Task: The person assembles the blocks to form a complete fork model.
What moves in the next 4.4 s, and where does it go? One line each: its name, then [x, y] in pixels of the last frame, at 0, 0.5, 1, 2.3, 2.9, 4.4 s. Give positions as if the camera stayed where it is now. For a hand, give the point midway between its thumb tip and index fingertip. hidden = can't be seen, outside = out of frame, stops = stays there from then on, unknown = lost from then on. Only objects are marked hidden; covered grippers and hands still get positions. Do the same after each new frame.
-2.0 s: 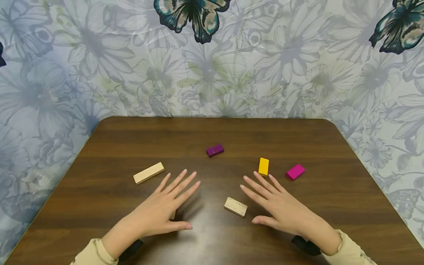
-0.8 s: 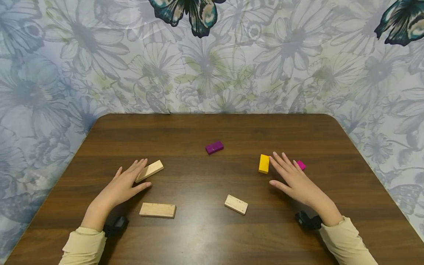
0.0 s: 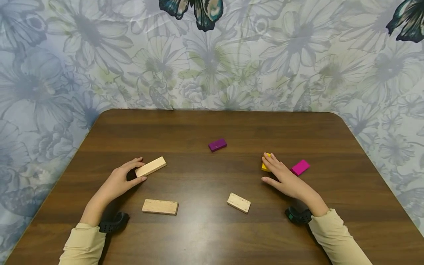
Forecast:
long pale wooden block: [150, 166] [152, 166] [152, 167] [181, 156] [212, 170] [220, 167]
left hand: [141, 172] [140, 171] [139, 170] [170, 145] [205, 157] [213, 154]

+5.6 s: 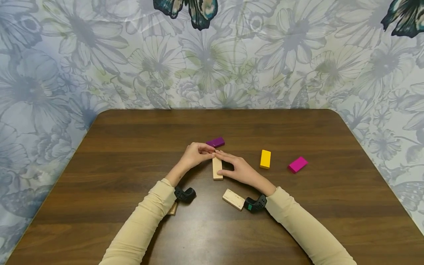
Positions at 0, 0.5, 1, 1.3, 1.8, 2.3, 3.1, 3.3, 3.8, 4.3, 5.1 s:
long speckled wooden block: [172, 210] [172, 210] [172, 210] [172, 210] [165, 203] [165, 199] [221, 138] [228, 138] [227, 135] [218, 139] [217, 144]
purple block: [215, 143] [215, 143] [215, 143] [215, 143] [215, 143] [215, 143] [215, 143] [214, 138] [210, 128] [197, 124] [197, 124]
left hand: [210, 152] [197, 150] [154, 185] [150, 205] [148, 205] [148, 197] [205, 141] [212, 141] [213, 137] [205, 139] [204, 144]

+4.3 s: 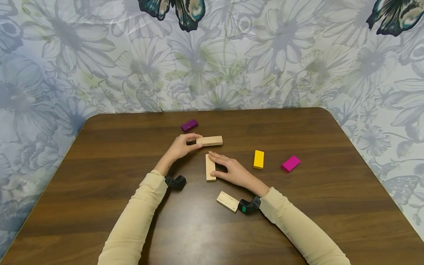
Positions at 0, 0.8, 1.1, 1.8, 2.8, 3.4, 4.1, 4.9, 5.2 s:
long speckled wooden block: [209, 141] [209, 146] [209, 149] stops
left hand: [197, 141] [197, 146] [197, 148] [197, 151] [197, 150] [192, 157] [218, 198] [219, 198] [217, 192]

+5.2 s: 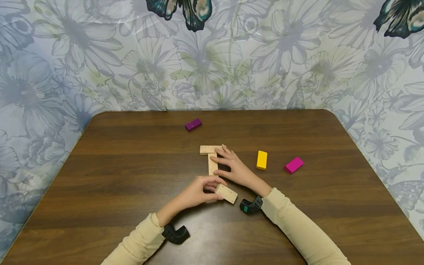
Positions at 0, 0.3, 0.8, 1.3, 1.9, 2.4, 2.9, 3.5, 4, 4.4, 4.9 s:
short wooden block: [227, 194] [219, 185] [201, 184] [210, 192] [212, 190] stops
left hand: [220, 191] [212, 180] [194, 178] [202, 184] [205, 177] [206, 175] [205, 177] [207, 186] [207, 175] [209, 169] [208, 169]

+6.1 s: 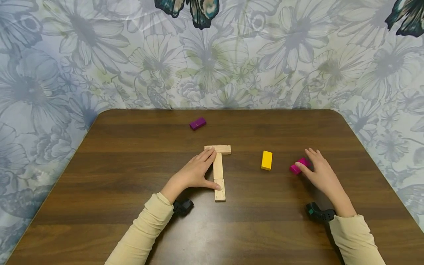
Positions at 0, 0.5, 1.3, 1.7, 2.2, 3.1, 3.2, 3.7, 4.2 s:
pink block: [299, 166] [299, 166] [298, 164] [297, 162] [295, 160] [269, 140] [260, 137] [237, 136] [233, 137]
right hand: [294, 157] [296, 163] [295, 163] [292, 162] [289, 158] [266, 136] [258, 133] [234, 130] [231, 132]

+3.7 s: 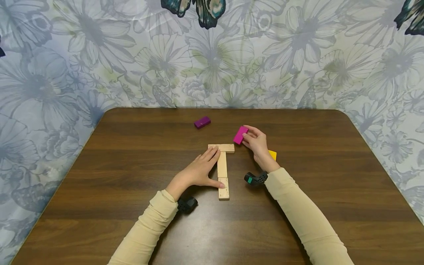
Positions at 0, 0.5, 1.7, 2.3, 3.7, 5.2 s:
yellow block: [272, 156] [272, 156] [272, 156] [272, 156] [269, 160] [226, 132]
right hand: [238, 130] [235, 131] [231, 132] [237, 131] [263, 157] [222, 126]

